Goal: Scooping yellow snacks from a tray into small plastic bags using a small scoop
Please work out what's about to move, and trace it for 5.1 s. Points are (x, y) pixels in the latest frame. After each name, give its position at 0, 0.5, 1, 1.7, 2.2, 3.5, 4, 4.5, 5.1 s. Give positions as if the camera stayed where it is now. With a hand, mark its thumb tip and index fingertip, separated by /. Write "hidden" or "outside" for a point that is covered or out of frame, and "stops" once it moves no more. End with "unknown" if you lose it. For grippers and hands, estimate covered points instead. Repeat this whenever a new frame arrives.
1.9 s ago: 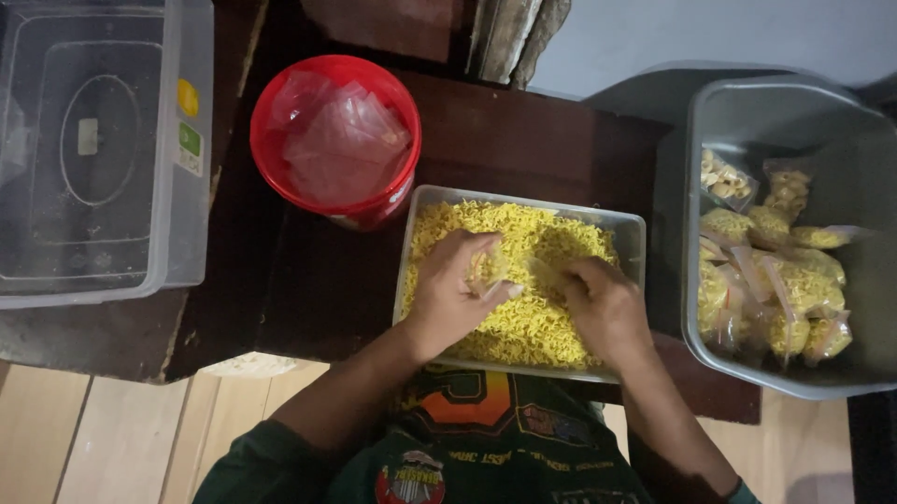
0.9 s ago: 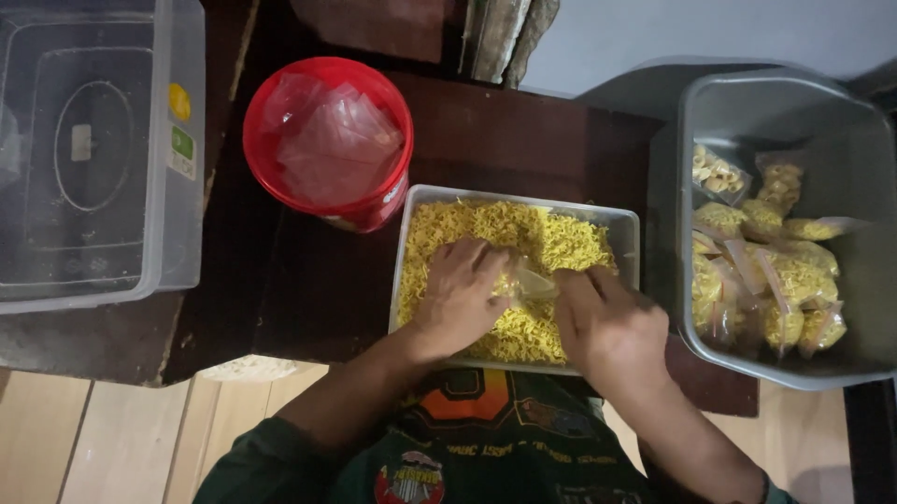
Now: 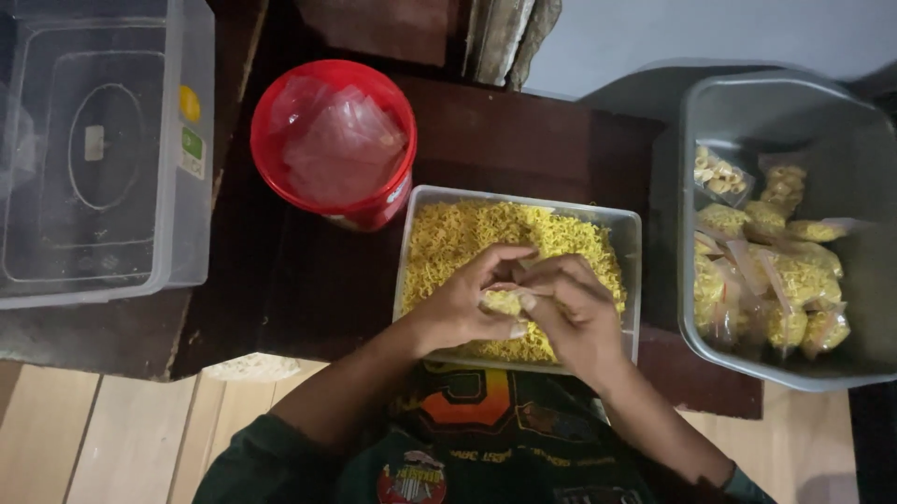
small plastic zip bag: (505, 300) (522, 295) (530, 301) (534, 301) (531, 312) (846, 302) (827, 317) (849, 302) (849, 302)
left hand: (523, 335)/(536, 252) (544, 310)/(525, 284) (527, 290)/(519, 295) (517, 284)/(511, 298) (526, 303)/(524, 304) (495, 298)/(501, 261) (485, 307)/(489, 275) (492, 290)/(500, 257) (444, 258)/(440, 220)
right hand: (525, 297)/(520, 285) (557, 289)/(549, 290) (546, 298)/(544, 291) (557, 293)/(556, 297) (547, 301)/(546, 303) (877, 349)/outside (852, 327)/(857, 323) (806, 319)/(821, 316) (591, 314)/(580, 284)

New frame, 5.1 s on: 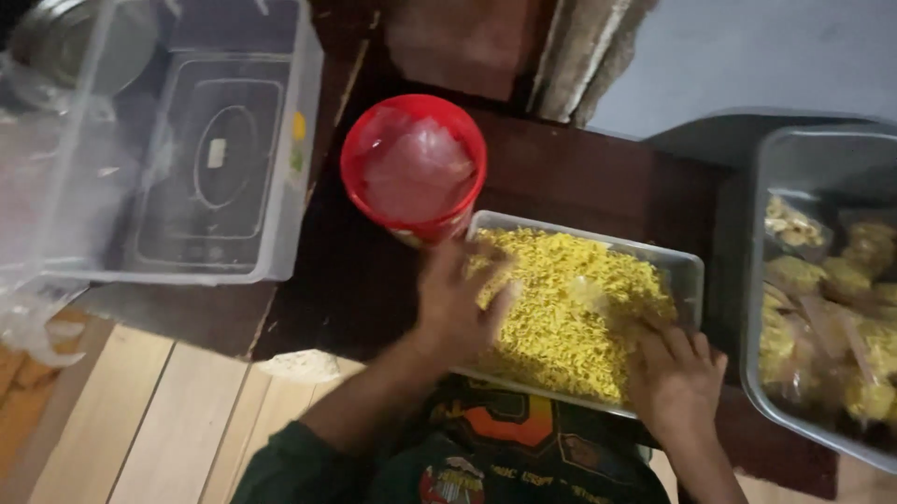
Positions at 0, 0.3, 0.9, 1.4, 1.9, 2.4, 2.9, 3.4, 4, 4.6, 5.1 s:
small plastic zip bag: hidden hidden (481, 164) (574, 332) (578, 352) (580, 349) (576, 368) (576, 368) (568, 367) (531, 289) (533, 293)
left hand: (503, 284)/(503, 249) (384, 115)/(384, 97) (423, 194)/(407, 184) (580, 346)/(576, 292) (573, 345)/(563, 341) (585, 359)/(568, 332) (582, 358)/(597, 327) (579, 355)/(586, 330) (579, 352)/(584, 327) (541, 302)/(534, 262) (549, 305)/(539, 266)
right hand: (644, 354)/(633, 322) (638, 347)/(637, 327) (630, 357)/(637, 333) (622, 336)/(611, 333) (597, 357)/(597, 348) (578, 375)/(573, 351) (562, 398)/(553, 380) (556, 398)/(555, 372) (558, 402)/(554, 375) (596, 379)/(607, 343) (612, 324)/(609, 313)

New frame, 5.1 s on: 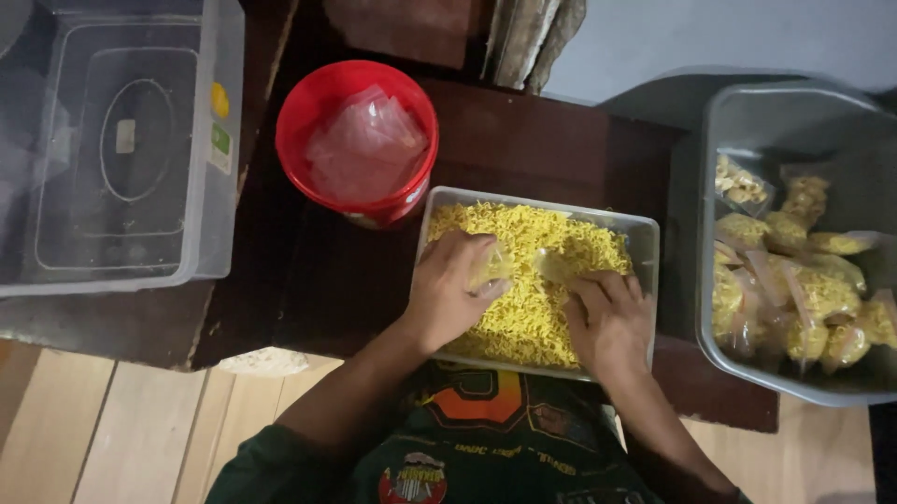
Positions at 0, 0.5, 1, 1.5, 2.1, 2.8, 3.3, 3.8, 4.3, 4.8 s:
clear plastic scoop: (558, 267) (552, 279) (580, 247) (557, 299) (565, 293) (554, 262) (567, 269) (563, 288) (558, 283) (541, 272)
left hand: (508, 277)/(495, 238) (502, 271)/(489, 231) (504, 272)/(488, 226) (502, 274)/(493, 235) (500, 281)/(507, 251) (506, 283)/(503, 246) (510, 283)/(501, 244) (514, 283)/(501, 244) (514, 291)/(507, 250) (512, 292)/(507, 254)
right hand: (571, 292)/(568, 281) (577, 293)/(577, 285) (618, 278)/(604, 254) (576, 300)/(565, 293) (595, 296)/(580, 286) (594, 282)/(582, 271) (585, 290)/(576, 283) (585, 288)/(575, 279) (588, 287)/(579, 280) (583, 284)/(571, 282)

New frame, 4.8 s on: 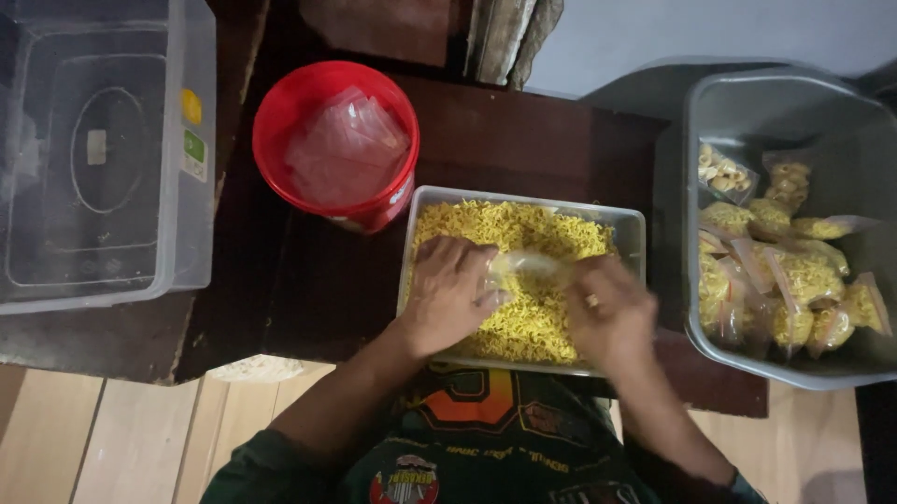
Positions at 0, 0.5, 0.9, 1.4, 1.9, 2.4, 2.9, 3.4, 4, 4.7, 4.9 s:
clear plastic scoop: (533, 266) (555, 261) (554, 278) (556, 275) (511, 288) (560, 261) (558, 277) (555, 276) (514, 274) (531, 282) (552, 258)
left hand: (503, 288)/(497, 249) (501, 283)/(490, 244) (503, 280)/(490, 240) (502, 285)/(492, 247) (506, 287)/(499, 252) (505, 283)/(493, 243) (503, 282)/(491, 243) (507, 285)/(496, 245) (505, 283)/(496, 244) (498, 274)/(479, 232) (498, 273)/(479, 232)
right hand: (575, 278)/(563, 276) (575, 281)/(569, 274) (581, 284)/(570, 276) (588, 280)/(577, 272) (530, 286)/(519, 287) (577, 278)/(570, 266) (583, 281)/(568, 269) (589, 282)/(573, 268) (551, 282)/(539, 281) (561, 278)/(554, 281) (581, 265)/(569, 260)

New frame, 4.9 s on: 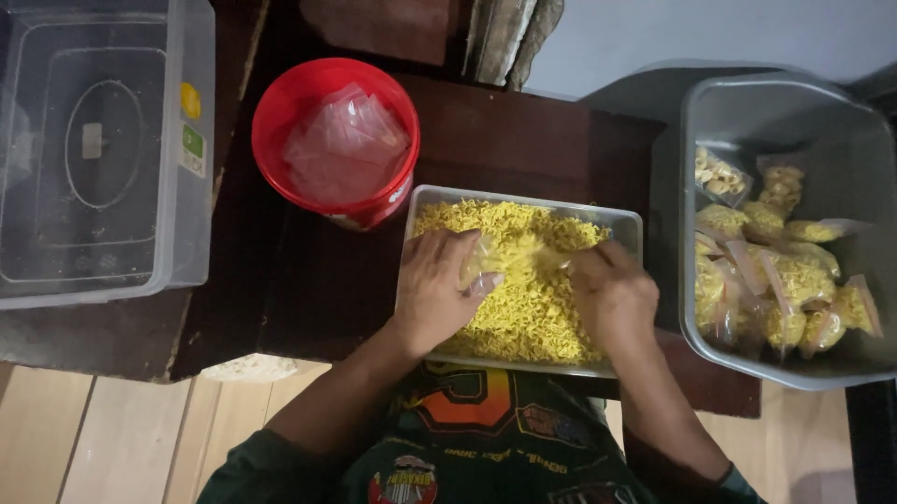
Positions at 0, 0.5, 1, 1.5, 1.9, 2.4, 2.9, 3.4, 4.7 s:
clear plastic scoop: (549, 259) (541, 284) (538, 275) (527, 259) (534, 308) (563, 257) (553, 264) (542, 280) (531, 275)
small plastic zip bag: (481, 262) (482, 265) (493, 275) (493, 272) (485, 264) (484, 265) (484, 266) (484, 265) (493, 273)
left hand: (497, 273)/(478, 232) (498, 276)/(480, 234) (502, 284)/(495, 243) (502, 284)/(493, 244) (502, 279)/(485, 234) (504, 279)/(486, 237) (501, 279)/(486, 236) (501, 275)/(487, 235) (508, 286)/(498, 246)
right hand: (578, 266)/(567, 261) (569, 278)/(559, 268) (566, 270)/(557, 262) (574, 268)/(561, 265) (568, 303)/(559, 307) (585, 273)/(581, 264) (587, 268)/(580, 259) (565, 282)/(552, 271) (562, 279)/(554, 272)

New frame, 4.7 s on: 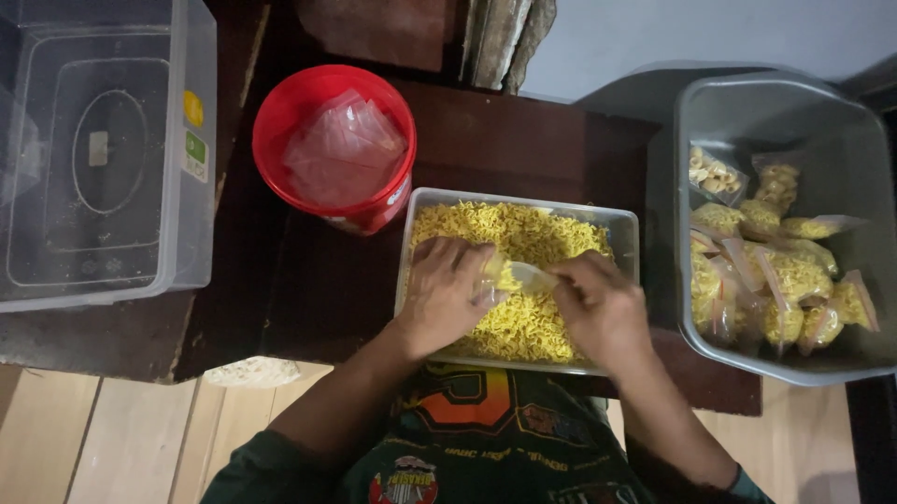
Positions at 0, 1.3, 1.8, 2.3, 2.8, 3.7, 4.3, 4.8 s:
clear plastic scoop: (528, 276) (540, 282) (547, 280) (517, 279) (561, 257) (521, 280) (550, 264) (558, 278)
right hand: (559, 279)/(551, 273) (561, 287)/(553, 282) (575, 281)/(568, 272) (548, 280)/(537, 274) (589, 275)/(583, 265) (554, 282)/(541, 275) (565, 280)/(554, 269) (591, 283)/(573, 271)

